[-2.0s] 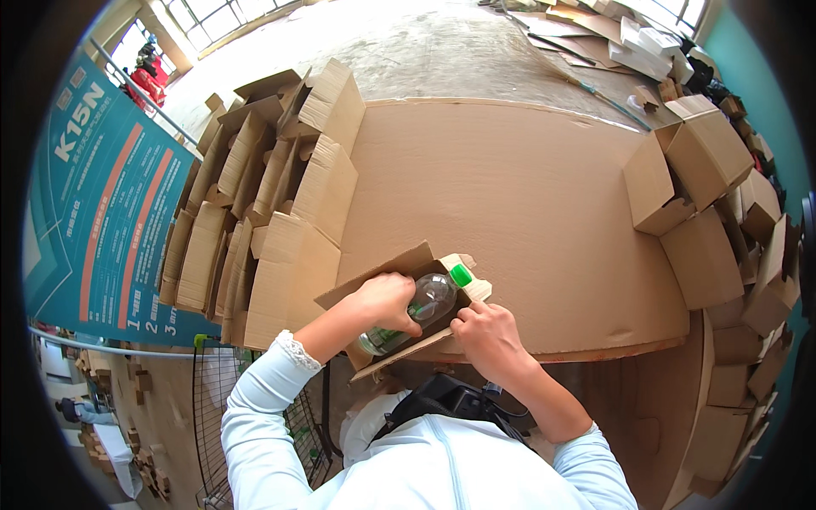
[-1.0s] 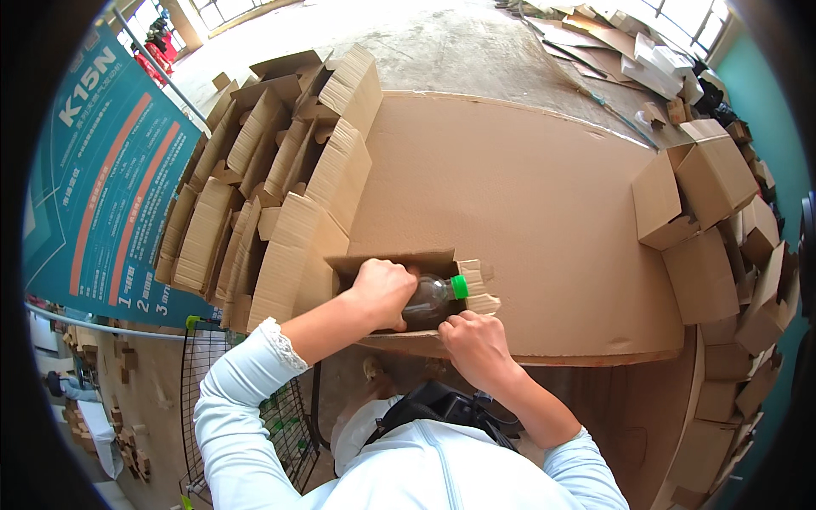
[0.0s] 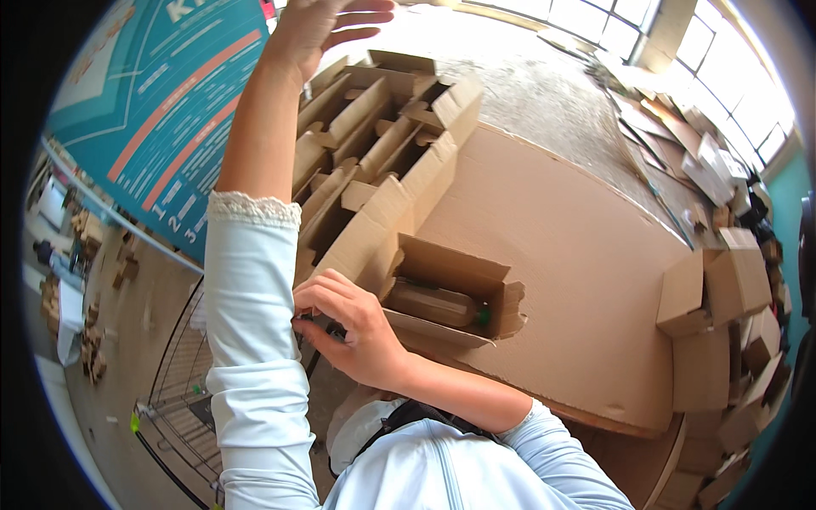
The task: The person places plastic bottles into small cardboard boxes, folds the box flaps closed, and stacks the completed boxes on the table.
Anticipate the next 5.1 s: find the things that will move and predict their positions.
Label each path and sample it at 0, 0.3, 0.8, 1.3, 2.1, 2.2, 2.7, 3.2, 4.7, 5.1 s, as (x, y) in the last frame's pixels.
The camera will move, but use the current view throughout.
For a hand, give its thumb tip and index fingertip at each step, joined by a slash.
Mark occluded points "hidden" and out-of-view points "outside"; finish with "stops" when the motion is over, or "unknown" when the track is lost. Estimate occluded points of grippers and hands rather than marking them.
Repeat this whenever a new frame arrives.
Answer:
small brown cardboard box: (444, 296) (444, 296) (444, 296) (444, 296) (444, 296) (444, 296) (443, 299) (449, 291) (454, 278) (478, 210)
clear plastic bottle with green cap: hidden hidden hidden hidden hidden hidden (175, 283) (340, 281) (424, 311) (440, 259)
left hand: outside (202, 69)/(218, 65) (137, 196)/(155, 185) (251, 342)/(247, 338) (286, 348)/(278, 348) (270, 342)/(268, 346) (176, 319)/(201, 273) (344, 318)/(357, 269) (429, 338)/(418, 298) (450, 291)/(432, 257)
right hand: (300, 329)/(295, 310) (274, 367)/(266, 357) (219, 408)/(220, 405) (280, 359)/(272, 338) (383, 379)/(377, 346) (424, 363)/(422, 331) (473, 356)/(466, 333) (485, 349)/(508, 318) (464, 331)/(478, 273) (468, 251)/(490, 213)

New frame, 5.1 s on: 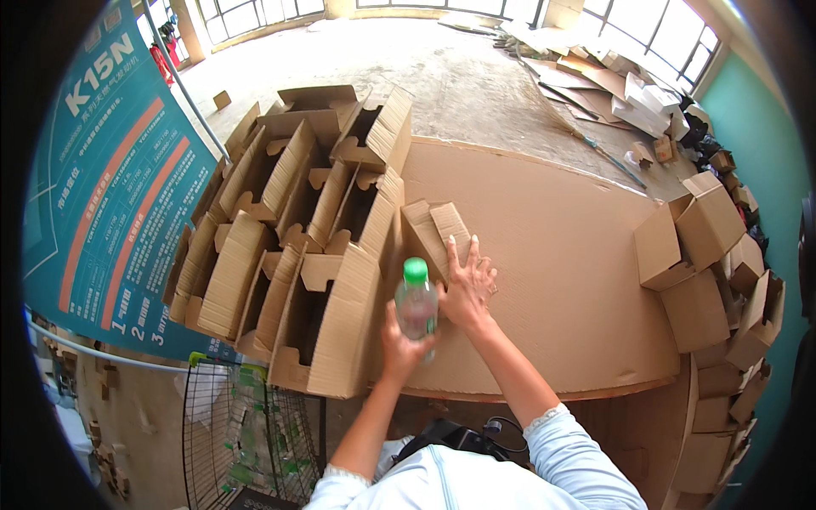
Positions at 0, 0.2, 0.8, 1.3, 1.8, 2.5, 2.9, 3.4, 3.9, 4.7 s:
small brown cardboard box: (437, 242) (437, 198) (419, 140) (422, 152) stops
clear plastic bottle with green cap: (416, 306) (403, 376) (399, 405) (403, 377) (415, 374) (398, 367) (403, 365) (401, 383) (375, 372) (473, 330)
small brown cardboard box: (708, 223) (708, 223) (708, 223) (708, 223) (708, 223) (701, 224) (702, 192) (525, 301) (485, 351) (502, 338)
left hand: (438, 335)/(407, 306) (425, 400)/(395, 371) (408, 425)/(379, 389) (419, 405)/(393, 371) (429, 383)/(415, 365) (411, 371)/(395, 358) (419, 368)/(401, 357) (416, 390)/(397, 373) (437, 411)/(392, 329) (445, 354)/(447, 325)
right hand: (439, 285)/(450, 239) (433, 219)/(449, 184) (400, 151)/(433, 135) (426, 320)/(440, 286) (618, 311)/(639, 287) (678, 232)/(676, 203) (701, 211)/(699, 214) (571, 351)/(566, 332) (548, 380)/(534, 376) (568, 348)/(559, 344)

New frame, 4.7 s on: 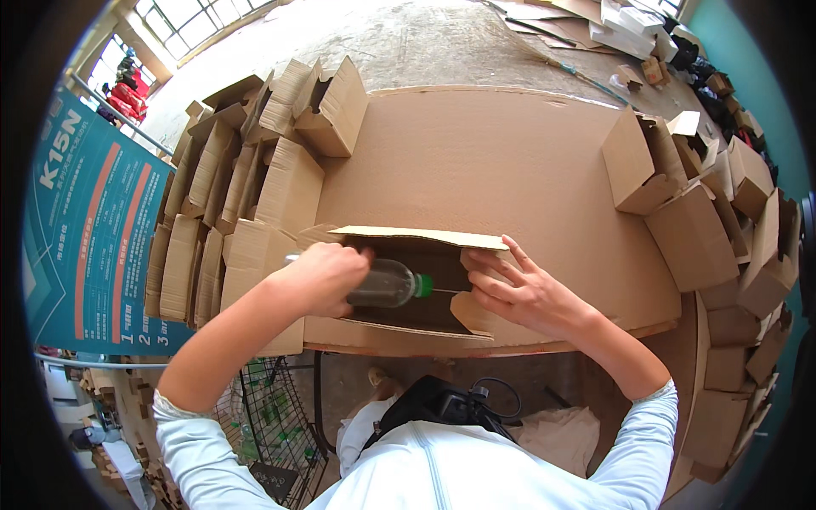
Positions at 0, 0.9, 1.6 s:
small brown cardboard box: (402, 288) (424, 267) (472, 233)
left hand: (339, 309)/(340, 279) (395, 318)/(386, 282) (261, 440)/(260, 442)
right hand: (495, 296)/(477, 291) (462, 321)/(451, 270) (534, 243)/(532, 239)

